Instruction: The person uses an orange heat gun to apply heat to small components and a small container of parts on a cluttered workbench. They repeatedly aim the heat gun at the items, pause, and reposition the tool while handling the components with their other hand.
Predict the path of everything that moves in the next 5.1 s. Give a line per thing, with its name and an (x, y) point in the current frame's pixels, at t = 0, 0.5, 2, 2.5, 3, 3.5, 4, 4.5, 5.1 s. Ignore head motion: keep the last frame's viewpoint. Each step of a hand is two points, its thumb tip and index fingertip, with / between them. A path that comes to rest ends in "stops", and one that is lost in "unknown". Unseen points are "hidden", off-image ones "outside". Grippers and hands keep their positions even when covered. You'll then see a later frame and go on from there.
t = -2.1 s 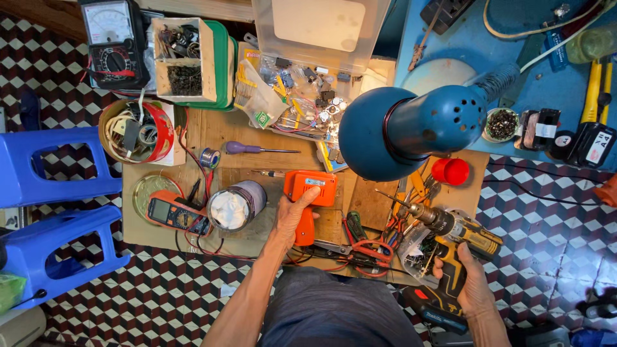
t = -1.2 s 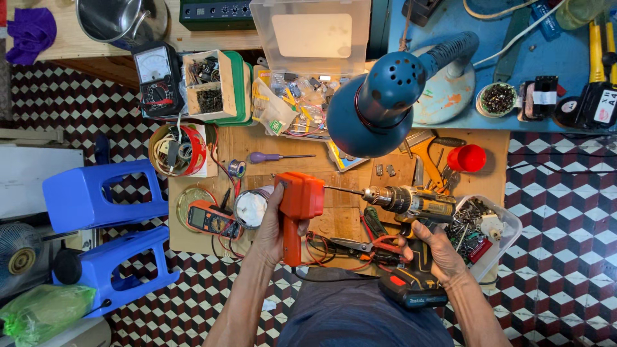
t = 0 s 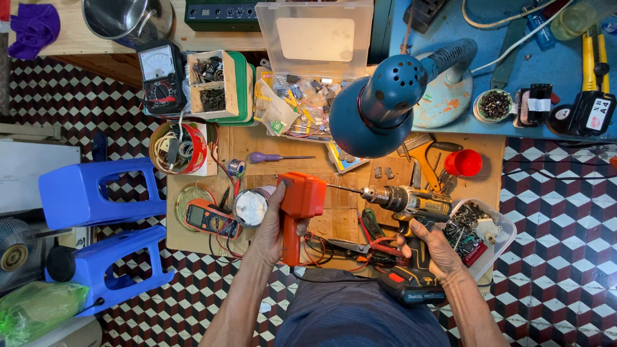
orange soldering gun: (300, 200) (302, 201) (316, 217) (310, 212) (309, 208) (309, 206) (306, 201) (308, 203) (288, 207)
yellow and black cordless drill: (417, 217) (412, 216) (375, 239) (375, 236) (377, 236) (378, 238) (378, 238) (377, 238) (376, 230)
left hand: (280, 184)/(305, 191) (282, 186)/(306, 195) (319, 209)/(327, 210) (313, 202)/(317, 204) (314, 201)/(319, 207) (314, 197)/(318, 205) (311, 194)/(318, 199) (312, 195)/(316, 197) (280, 196)/(296, 199)
right hand: (415, 222)/(403, 222) (409, 223)/(397, 223) (353, 218)/(346, 213) (353, 218)/(352, 220) (355, 218)/(351, 218) (355, 216)/(349, 216) (352, 213)/(347, 212) (350, 213)/(347, 210) (359, 217)/(362, 222)

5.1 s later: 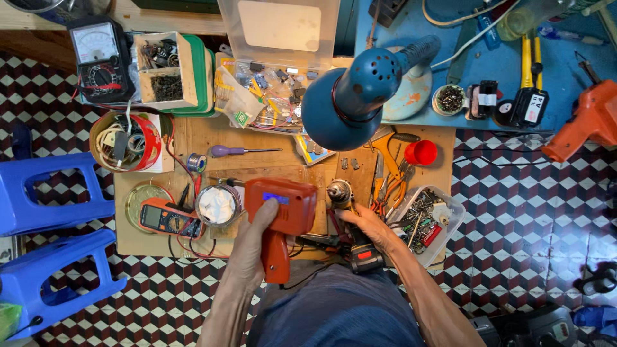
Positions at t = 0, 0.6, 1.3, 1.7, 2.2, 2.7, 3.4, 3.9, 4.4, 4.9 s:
orange soldering gun: (280, 212) (282, 203) (267, 255) (249, 206) (235, 196) (227, 190) (259, 199) (265, 200) (248, 207) (234, 199)
yellow and black cordless drill: (351, 222) (440, 219) (435, 220) stops
purple-handled screwdriver: (234, 150) (234, 150) (234, 150) (234, 150) (234, 150) (229, 150) (338, 199) (328, 205) (319, 200) (318, 200)
left hand: (273, 203)/(285, 203) (281, 194)/(287, 190) (248, 224)/(286, 249) (212, 201)/(247, 195) (216, 197)/(239, 193) (218, 178)/(234, 178) (260, 216)/(250, 206) (265, 208)/(250, 184) (254, 213)/(235, 181) (240, 206)/(223, 174)
right hand: (341, 213)/(342, 217) (416, 230)/(450, 240) (302, 211)/(287, 215) (276, 176)/(273, 183) (268, 173)/(276, 171) (181, 148)/(171, 130) (278, 198)/(288, 190) (275, 206)/(286, 197) (276, 213)/(275, 204) (266, 205)/(272, 209)

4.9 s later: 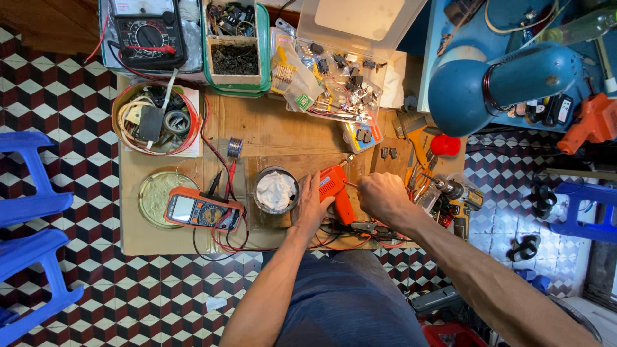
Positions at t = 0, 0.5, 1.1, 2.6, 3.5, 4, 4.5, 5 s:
orange soldering gun: (333, 184) (330, 191) (317, 194) (321, 189) (361, 204) (360, 205) (356, 202) (356, 199)
purple-handled screwdriver: (361, 187) (361, 195) hidden hidden (386, 235) (377, 228) (374, 227) (374, 222)
left hand: (339, 192)/(320, 157) (338, 198)/(310, 169) (331, 191)/(312, 167) (327, 196)/(310, 173) (379, 208)/(381, 211) (379, 208)/(380, 217) (377, 206)/(375, 211) (376, 203)/(375, 208)
right hand: (364, 190)/(368, 195) (356, 204)/(358, 194) (327, 211)/(325, 202) (322, 197)/(327, 193) (408, 250)/(409, 243) (396, 242)/(402, 241) (397, 245)/(399, 240) (398, 233)/(398, 232)

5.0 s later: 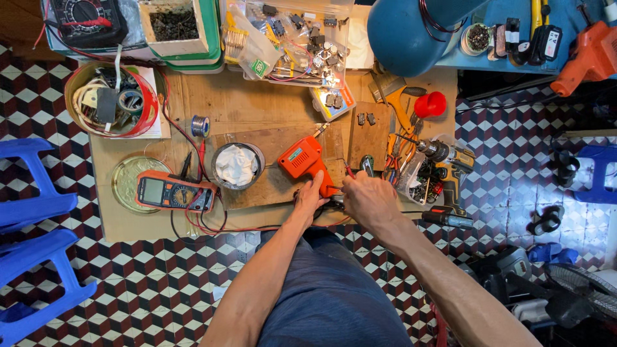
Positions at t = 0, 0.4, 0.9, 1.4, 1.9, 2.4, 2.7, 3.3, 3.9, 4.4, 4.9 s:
orange soldering gun: (303, 159) (302, 160) (301, 159) (300, 157) (302, 155) (323, 174) (401, 186) (422, 240) outside outside outside
purple-handled screwdriver: (343, 191) (340, 195) (338, 196) (340, 198) (394, 154) stops
black power cord with plug: hidden hidden hidden hidden hidden hidden hidden hidden hidden outside (459, 289)
left hand: (323, 160)/(330, 169) (328, 161)/(332, 166) (330, 159)/(336, 166) (332, 161)/(337, 166) (313, 168)/(309, 120) (340, 174)/(318, 144) (308, 175)/(300, 156) (299, 217)/(300, 197) (415, 231)/(409, 208) outside (455, 302)/(447, 306)
right hand: (351, 193)/(352, 192) (344, 198)/(348, 196) (345, 195)/(349, 197) (353, 198)/(359, 201) (351, 186)/(370, 159) (349, 186)/(359, 165) (382, 191)/(377, 188) (415, 250)/(412, 244) outside outside outside

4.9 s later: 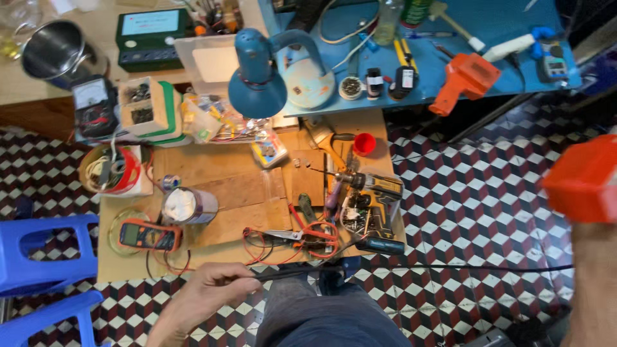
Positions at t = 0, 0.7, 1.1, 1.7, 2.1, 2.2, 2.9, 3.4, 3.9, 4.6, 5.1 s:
orange soldering gun: (585, 180) (252, 197) (255, 194) (255, 194) (255, 194) (255, 194) (255, 194) (255, 194) (255, 194) (255, 194) (310, 190)
black power cord with plug: (265, 277) (284, 263) (295, 255) outside (561, 47) (544, 47) (523, 39) (523, 33) hidden hidden hidden
left hand: (251, 285)/(253, 294) (250, 300)/(255, 306) (288, 228)/(303, 239) (342, 231)/(348, 244) (468, 137)/(459, 141) (504, 65)/(500, 59) (506, 33)/(508, 21) (512, 28)/(514, 18) (534, 14)/outside (302, 163)/(302, 159) (268, 116)/(269, 118)
right hand: (555, 191)/(584, 179) (238, 198)/(234, 179) (368, 245)/(363, 244) (598, 234)/(591, 229) (560, 50)/(560, 54) (546, 48)/(546, 53) (523, 46)/(528, 42) (522, 39)/(528, 35) (513, 52)/(513, 50) (325, 173)/(325, 157) (309, 171)/(314, 154)

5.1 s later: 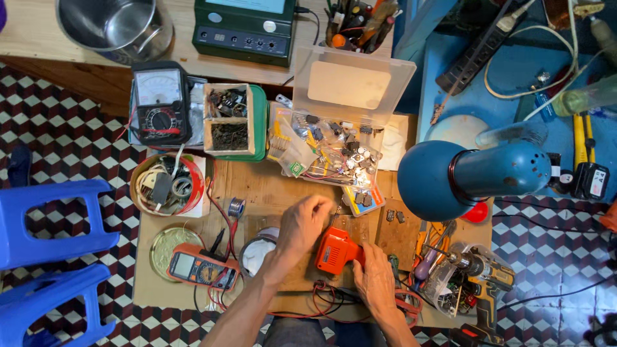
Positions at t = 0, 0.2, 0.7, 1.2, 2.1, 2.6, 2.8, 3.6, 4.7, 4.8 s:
orange soldering gun: (337, 251) (334, 255) (331, 257) (335, 251) (393, 273) stops
small electronic component: hidden hidden (350, 148) (350, 152) (369, 218) (373, 222) (374, 223) (372, 225) (379, 228) (380, 229)
left hand: (328, 204)/(326, 202) (340, 163)/(336, 151) (351, 154)/(345, 147) (347, 158)/(341, 152) (363, 228)/(359, 220) (368, 234)/(372, 219) (368, 232)/(372, 218) (358, 226)/(366, 218) (376, 235)/(375, 218) (380, 239)/(375, 219)
right hand: (356, 262)/(365, 241) (353, 263)/(362, 243) (359, 266)/(367, 246) (363, 257)/(372, 242) (377, 224)/(370, 214) (375, 227)/(374, 216) (377, 228)/(376, 218) (381, 230)/(379, 218) (392, 230)/(387, 222) (392, 230)/(388, 221)

